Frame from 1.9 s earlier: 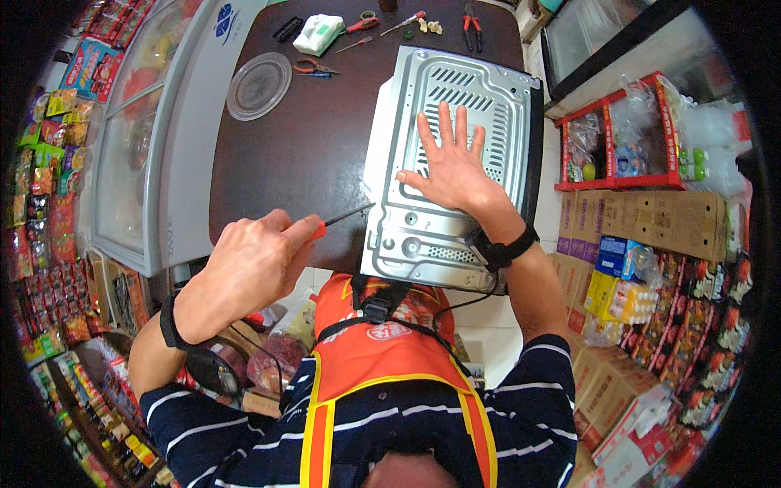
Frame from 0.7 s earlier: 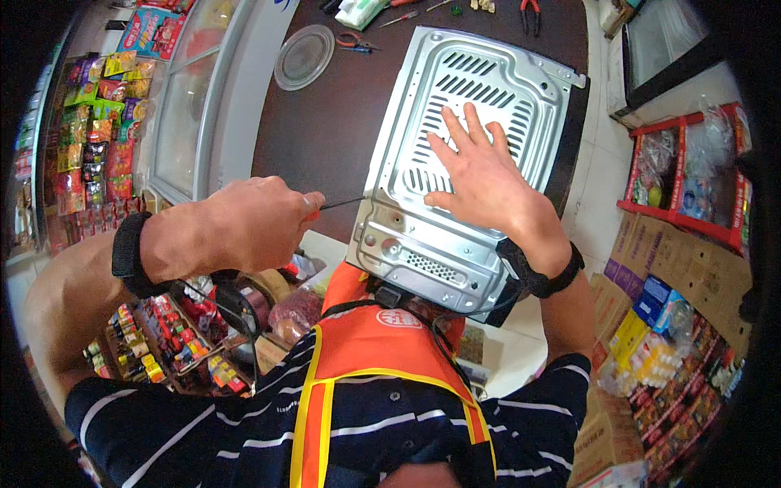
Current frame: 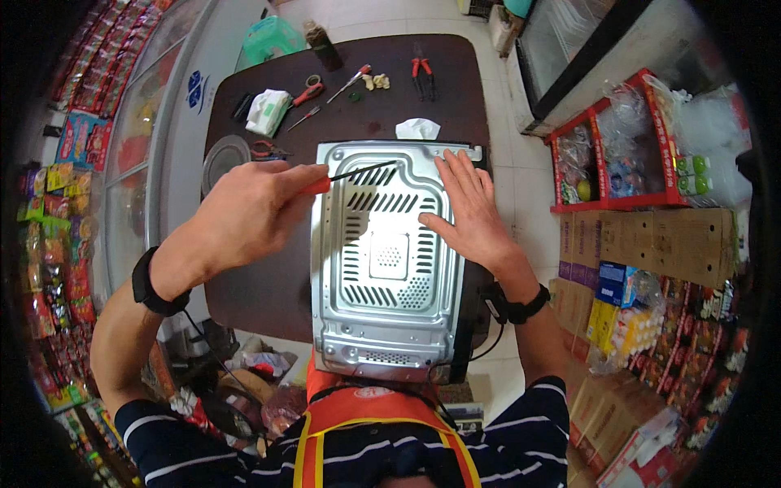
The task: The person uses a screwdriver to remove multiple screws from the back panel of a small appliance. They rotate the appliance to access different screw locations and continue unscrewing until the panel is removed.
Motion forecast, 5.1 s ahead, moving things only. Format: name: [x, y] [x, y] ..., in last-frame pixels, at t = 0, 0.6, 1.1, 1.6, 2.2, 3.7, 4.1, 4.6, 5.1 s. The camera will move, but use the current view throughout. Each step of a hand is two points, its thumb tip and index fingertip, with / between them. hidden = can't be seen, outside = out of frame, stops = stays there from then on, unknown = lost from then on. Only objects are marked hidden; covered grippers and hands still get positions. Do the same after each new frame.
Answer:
orange-handled screwdriver: [328, 181] [385, 161] [391, 155] [421, 136] [423, 134] [279, 300] [322, 309] [281, 342] [357, 361]
left hand: [303, 198]/[318, 174] [364, 173]/[377, 152] [378, 163]/[386, 149] [398, 124]/[381, 125] [398, 123]/[388, 123] [283, 316]/[279, 294] [336, 340]/[318, 304] [306, 347]/[275, 338] [384, 366]/[349, 360]
right hand: [425, 218]/[443, 161] [437, 224]/[451, 166] [434, 225]/[449, 165] [435, 223]/[448, 164] [432, 223]/[445, 164] [451, 245]/[485, 196] [455, 258]/[490, 209] [464, 272]/[471, 224] [497, 194]/[496, 162]

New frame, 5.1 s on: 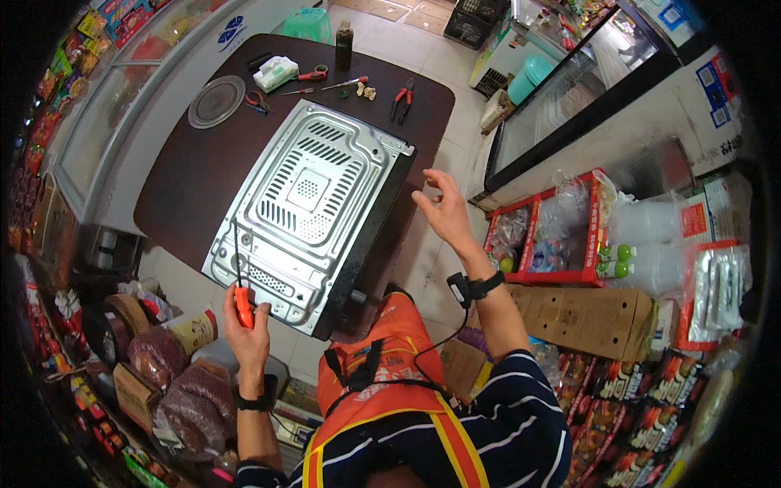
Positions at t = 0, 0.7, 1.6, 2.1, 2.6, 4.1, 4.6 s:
orange-handled screwdriver: [240, 289] [236, 331] [342, 213] [385, 166] [395, 149] [399, 132] [402, 129]
left hand: [261, 305]/[233, 285] [254, 328]/[225, 325] [339, 248]/[316, 224] [385, 193]/[374, 173] [397, 175]/[392, 153] [396, 144]/[386, 141] [395, 146]/[391, 136]
right hand: [415, 193]/[425, 170] [398, 163]/[402, 164] [394, 166]/[376, 148] [408, 175]/[378, 146] [407, 177]/[375, 147] [397, 184]/[363, 146] [401, 180]/[365, 145]

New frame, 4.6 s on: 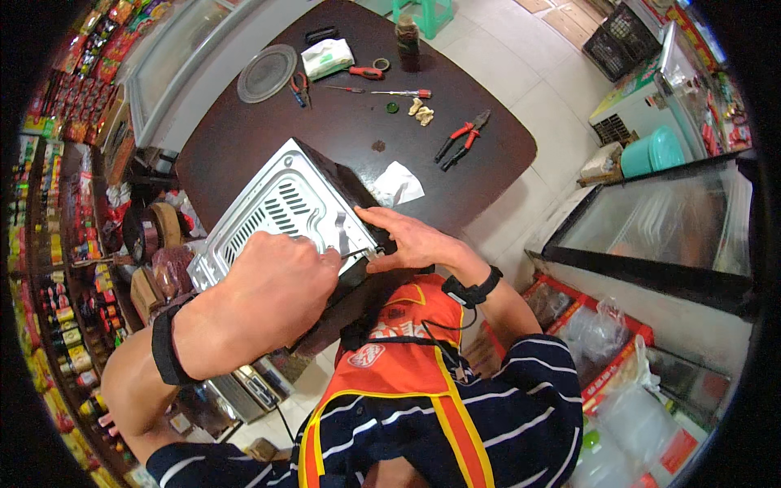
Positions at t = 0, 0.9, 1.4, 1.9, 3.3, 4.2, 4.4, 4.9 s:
orange-handled screwdriver: [342, 257] [301, 250] [311, 240] [333, 226] [227, 341] [256, 346] [259, 362] [259, 367]
left hand: [310, 287]/[320, 265] [288, 268]/[289, 253] [293, 271]/[304, 245] [310, 268]/[315, 242] [234, 346]/[229, 337] [261, 358]/[254, 345] [265, 377]/[259, 365] [264, 379]/[259, 368]
right hand: [371, 272]/[359, 207] [358, 250]/[354, 199] [351, 237]/[355, 201] [350, 242]/[354, 206] [362, 226]/[362, 181] [340, 239]/[334, 221] [283, 304]/[262, 292] [275, 357]/[261, 344]

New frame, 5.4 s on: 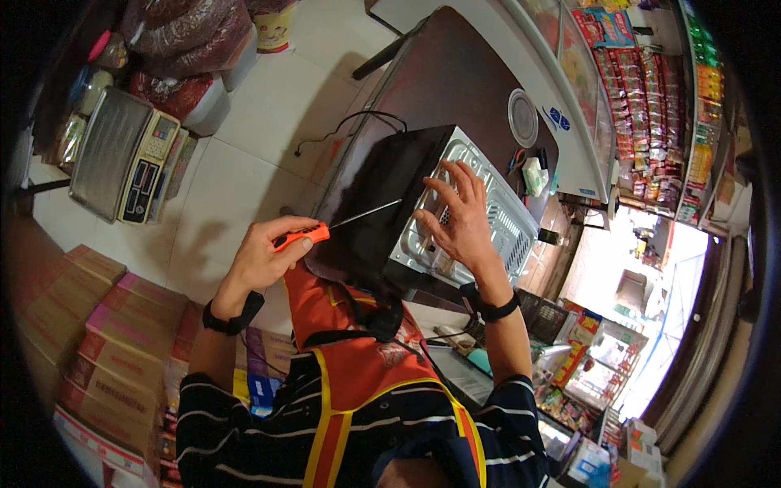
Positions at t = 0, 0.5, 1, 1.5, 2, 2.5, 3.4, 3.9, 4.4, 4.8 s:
orange-handled screwdriver: [325, 229] [329, 210] [332, 189] [335, 177] [337, 174] [335, 179] [344, 165] [349, 113] [436, 61] [444, 71]
left hand: [307, 243]/[313, 226] [311, 219]/[319, 204] [314, 187]/[323, 188] [324, 163]/[322, 181] [332, 153]/[323, 186] [339, 166]/[327, 198] [340, 171]/[342, 165] [335, 108]/[350, 108] [433, 49]/[434, 61] [447, 60]/[441, 71]
right hand: [414, 214]/[429, 180] [415, 226]/[444, 175] [458, 222]/[485, 187] [523, 238]/[534, 244] [523, 238]/[529, 245] [523, 243]/[530, 251] [518, 232]/[528, 242] [512, 245]/[525, 255] [505, 251]/[516, 268] [462, 200]/[485, 226]

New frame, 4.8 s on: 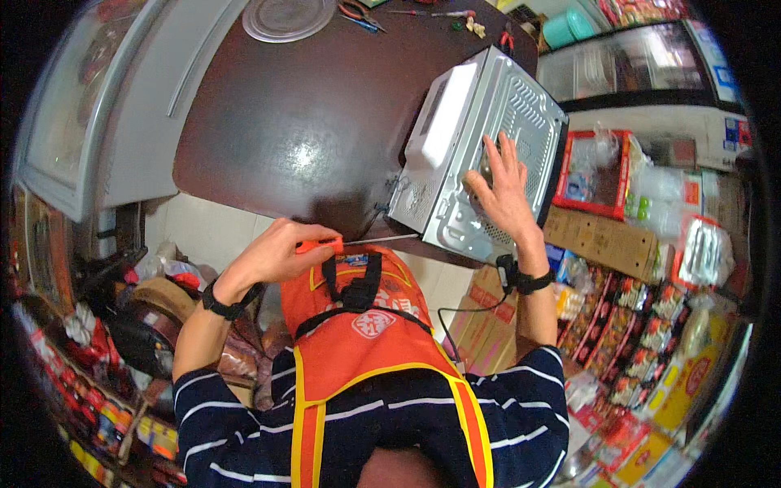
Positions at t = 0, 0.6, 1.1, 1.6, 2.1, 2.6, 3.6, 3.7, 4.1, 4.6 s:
orange-handled screwdriver: [340, 244] [350, 225] [353, 223] [352, 228] [351, 231] stops
left hand: [331, 251]/[335, 239] [340, 225]/[348, 220] [348, 219]/[346, 231] [346, 229]/[355, 228] [347, 225]/[347, 240] [344, 221]/[342, 239] [342, 224]/[344, 240] [344, 223]/[345, 240] [347, 226]/[348, 242] [345, 233]/[348, 236]
right hand: [467, 178]/[489, 139] [450, 187]/[484, 161] [448, 188]/[484, 162] stops

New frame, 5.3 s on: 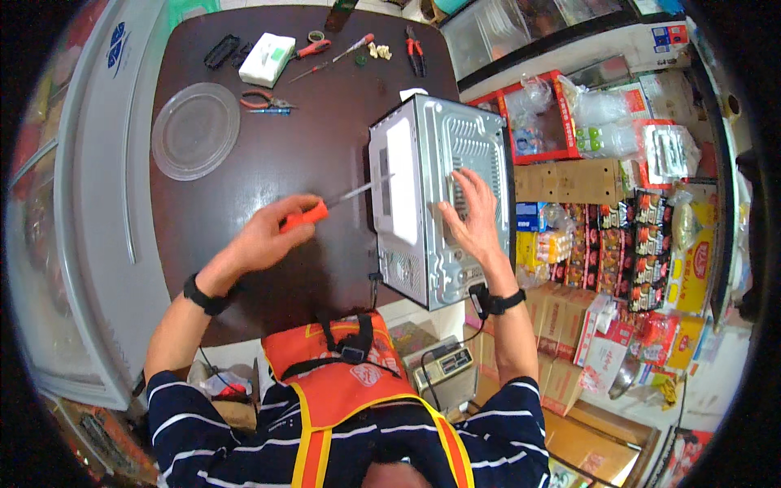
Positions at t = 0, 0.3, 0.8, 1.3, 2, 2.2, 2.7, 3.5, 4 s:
orange-handled screwdriver: [325, 207] [339, 123] [354, 112] [353, 104] [353, 96] [353, 94] [354, 100] [254, 215] [249, 222]
left hand: [311, 229]/[313, 202] [330, 134]/[335, 129] [343, 127]/[348, 121] [348, 116]/[352, 116] [344, 102]/[343, 116] [344, 100]/[345, 115] [346, 115]/[350, 116] [254, 229]/[247, 215] [270, 265]/[266, 251]
right hand: [441, 207]/[457, 174] [413, 123]/[431, 91] [411, 119]/[421, 104] [411, 117]/[421, 105] [403, 120]/[411, 105] [405, 119]/[414, 95] [408, 121]/[417, 92] [398, 225]/[408, 181] [494, 281]/[520, 255]

